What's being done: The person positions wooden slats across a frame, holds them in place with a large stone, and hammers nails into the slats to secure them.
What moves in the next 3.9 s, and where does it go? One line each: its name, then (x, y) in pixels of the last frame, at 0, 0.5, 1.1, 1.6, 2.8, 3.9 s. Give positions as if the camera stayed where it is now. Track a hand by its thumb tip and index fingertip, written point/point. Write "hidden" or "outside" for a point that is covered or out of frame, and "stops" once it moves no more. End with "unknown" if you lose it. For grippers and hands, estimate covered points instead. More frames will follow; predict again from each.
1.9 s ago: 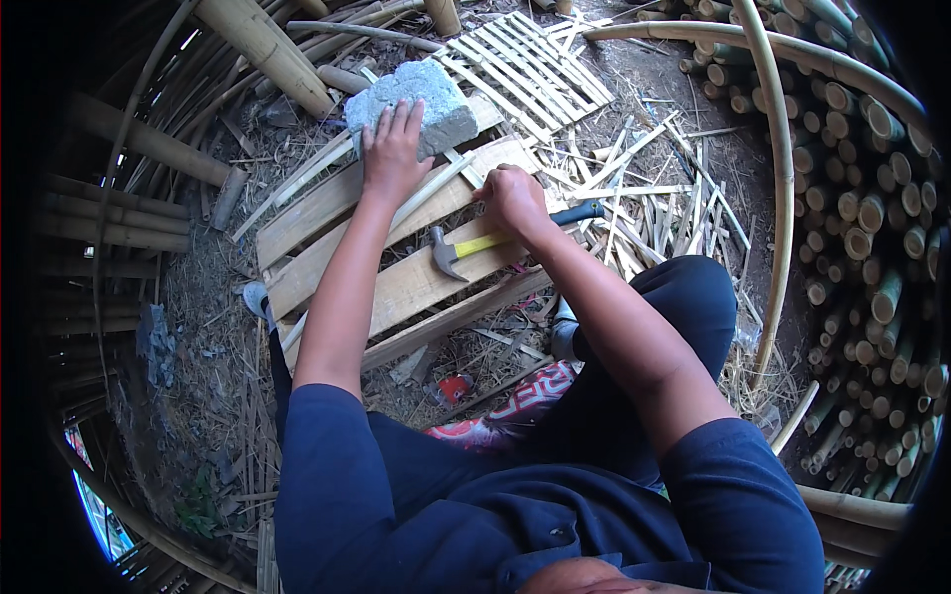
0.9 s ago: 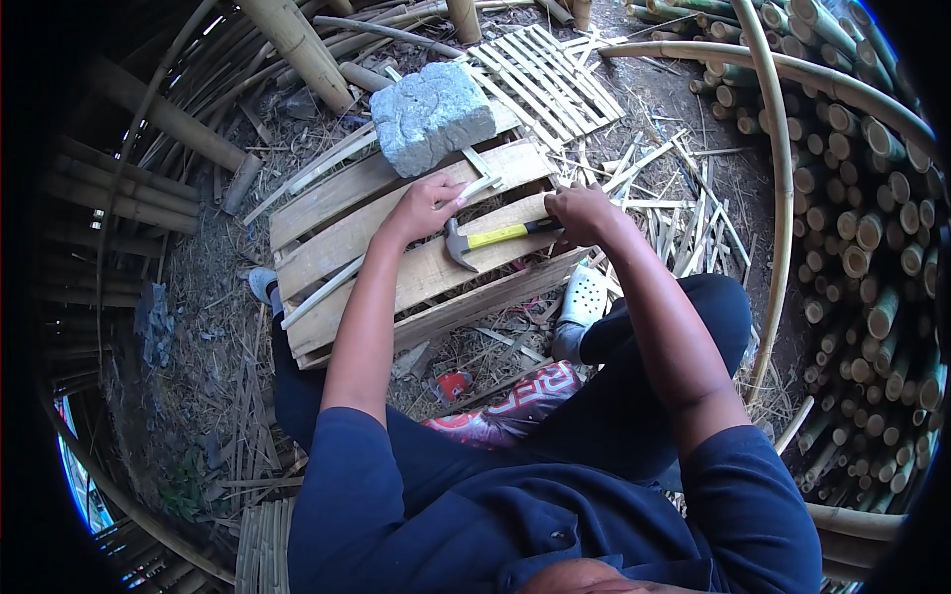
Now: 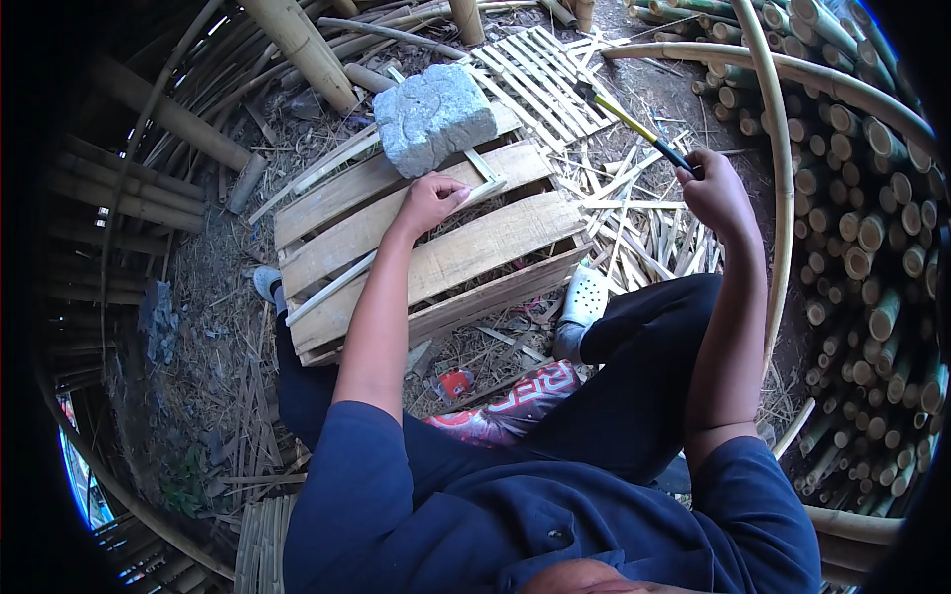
yellow-handled claw hammer: (632, 123) (628, 127) (599, 134) (592, 136) (595, 143) (531, 169)
long pale bamboo slat: (370, 260) (367, 260) (364, 260) (369, 256) (387, 248) (395, 250)
left hand: (470, 196)/(466, 189) (468, 199)/(467, 190) (467, 202)/(463, 192) (466, 179)/(457, 184) (454, 178)/(449, 187) (459, 182)/(454, 183)
right hand: (679, 173)/(685, 167) (667, 175)/(671, 177) (643, 179)/(649, 177) (639, 181)/(645, 180) (643, 187)/(651, 184) (567, 197)/(599, 224)

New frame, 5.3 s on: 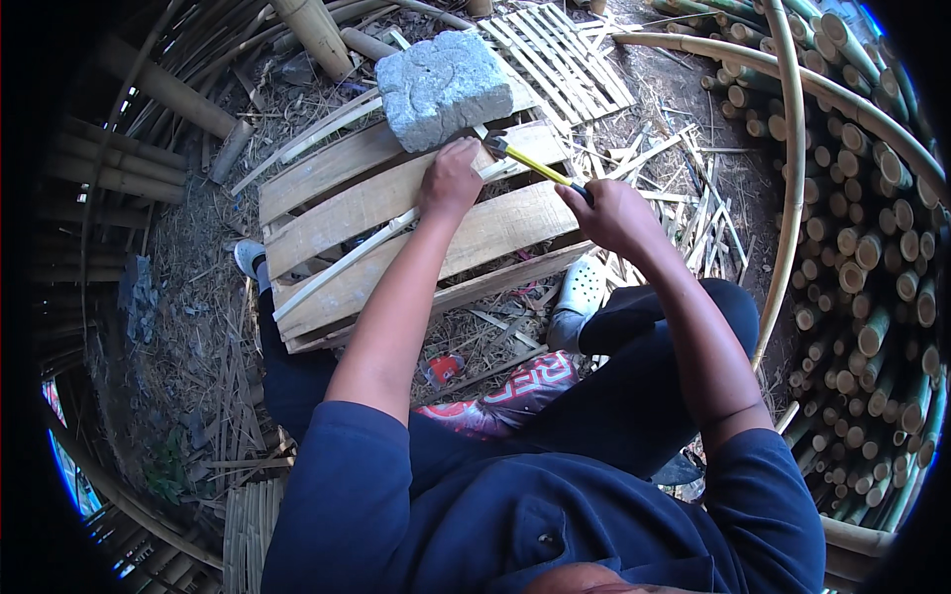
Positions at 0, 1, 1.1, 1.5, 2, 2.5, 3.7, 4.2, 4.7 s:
yellow-handled claw hammer: (539, 168) (529, 166) (530, 164) (518, 156) (532, 171) (532, 153) (512, 166) (518, 169) (530, 176)
right hand: (561, 188)/(594, 223) (549, 190)/(590, 217) (550, 188)/(590, 214) (546, 186)/(581, 213) (551, 196)/(588, 221) (553, 182)/(581, 212) (541, 196)/(577, 221) (547, 202)/(582, 226) (551, 200)/(586, 225)

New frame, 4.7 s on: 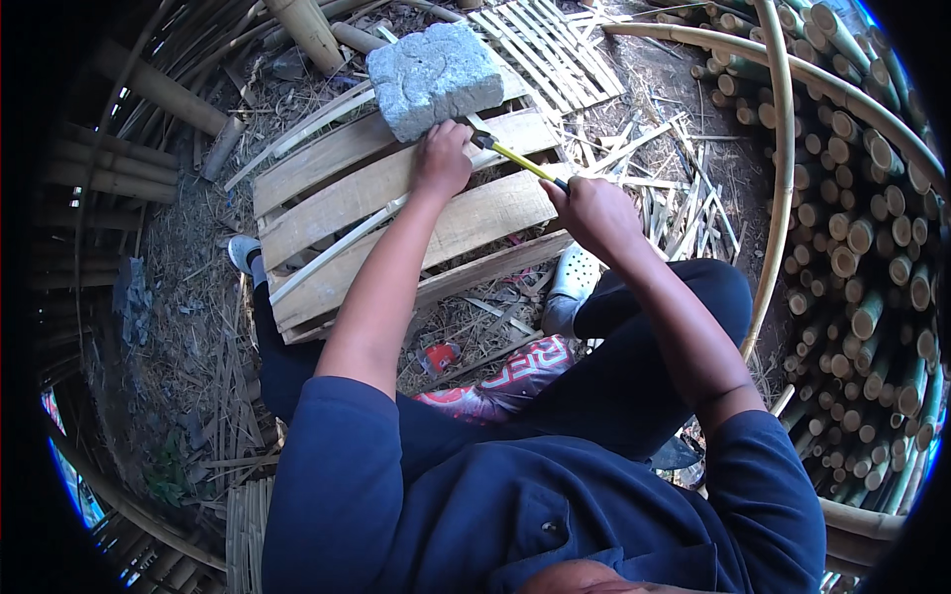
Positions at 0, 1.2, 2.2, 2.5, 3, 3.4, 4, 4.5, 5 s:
yellow-handled claw hammer: (523, 162) (513, 150) (533, 154) (516, 160) (526, 155) (522, 146) (511, 140) (515, 146) (531, 153)

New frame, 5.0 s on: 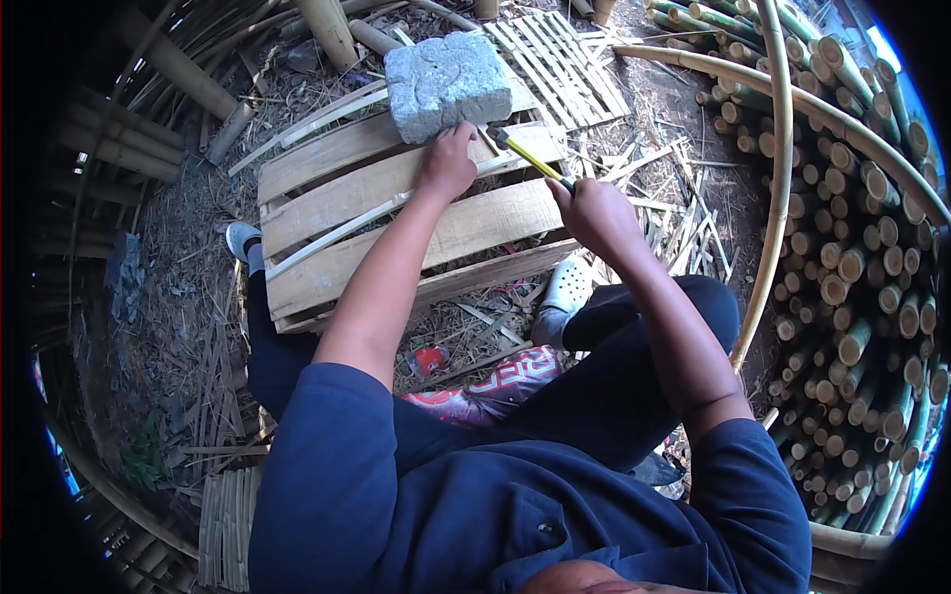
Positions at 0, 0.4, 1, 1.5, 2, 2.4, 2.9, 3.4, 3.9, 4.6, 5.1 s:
yellow-handled claw hammer: (535, 162) (524, 116) (502, 118) (500, 114) (505, 110) (538, 116) (540, 154) (539, 159) (537, 157) (539, 149) (517, 151)
right hand: (547, 181)/(581, 209) (508, 159)/(537, 173) (492, 157)/(519, 168) (501, 153)/(521, 166) (496, 149)/(521, 170) (548, 136)/(566, 181) (560, 177)/(585, 216) (553, 178)/(583, 217) (556, 179)/(581, 215) (559, 176)/(585, 214) (540, 180)/(570, 215)

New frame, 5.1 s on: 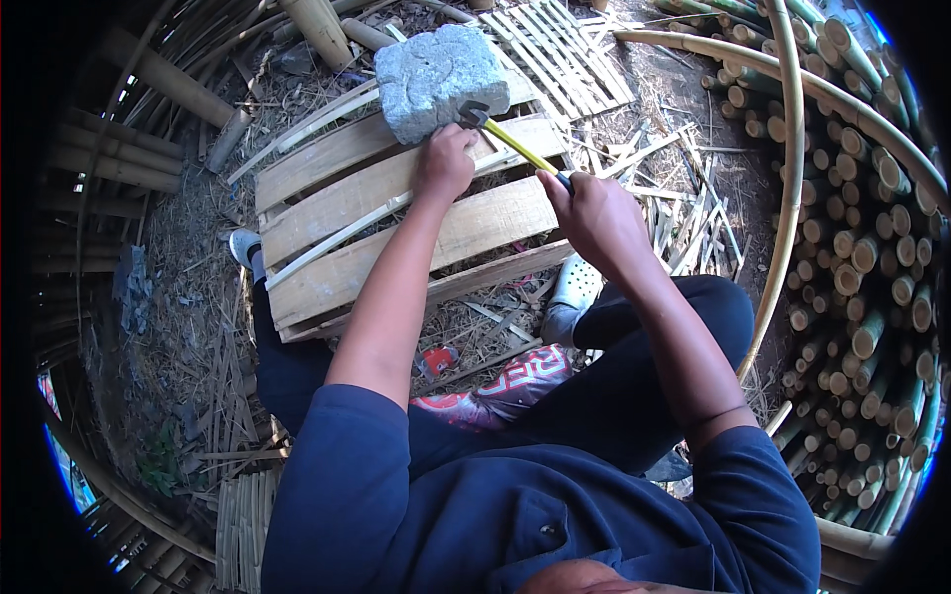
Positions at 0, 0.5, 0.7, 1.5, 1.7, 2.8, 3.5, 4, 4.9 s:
yellow-handled claw hammer: (520, 148) (526, 176) (533, 173) (544, 155) (543, 153) (537, 156) (538, 143) (540, 158) (538, 158)
right hand: (545, 180)/(578, 215) (547, 196)/(584, 214) (551, 196)/(586, 214) (566, 178)/(588, 219) (564, 177)/(588, 216) (561, 181)/(586, 219) (558, 174)/(582, 211) (560, 184)/(586, 221) (558, 185)/(583, 221)

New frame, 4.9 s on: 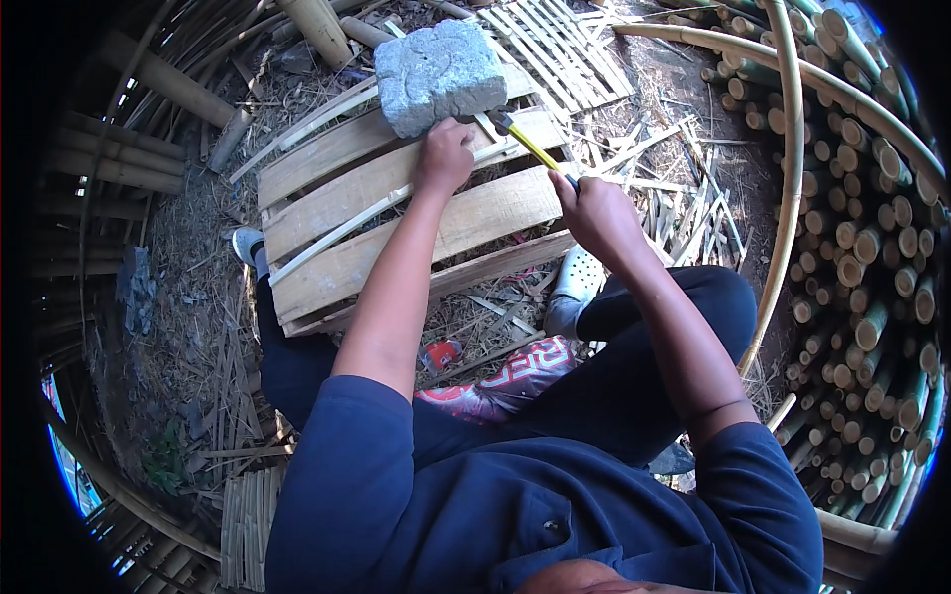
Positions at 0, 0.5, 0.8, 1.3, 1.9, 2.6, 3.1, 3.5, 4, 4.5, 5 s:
yellow-handled claw hammer: (535, 150) (535, 149) (535, 152) (528, 147) (555, 121) (536, 146) (529, 156) (516, 152) (526, 153) (527, 141) (519, 139)
left hand: (459, 141)/(471, 138) (458, 143)/(469, 140) (459, 141)/(470, 139) (457, 141)/(468, 138) (485, 153)/(478, 146) (481, 160)/(470, 154) stops
right hand: (555, 176)/(582, 211) (554, 178)/(581, 211) (556, 178)/(585, 213) (550, 177)/(580, 207) (571, 149)/(591, 190) (554, 170)/(580, 206) (546, 181)/(579, 211) (538, 177)/(574, 207) (544, 173)/(577, 206) stops

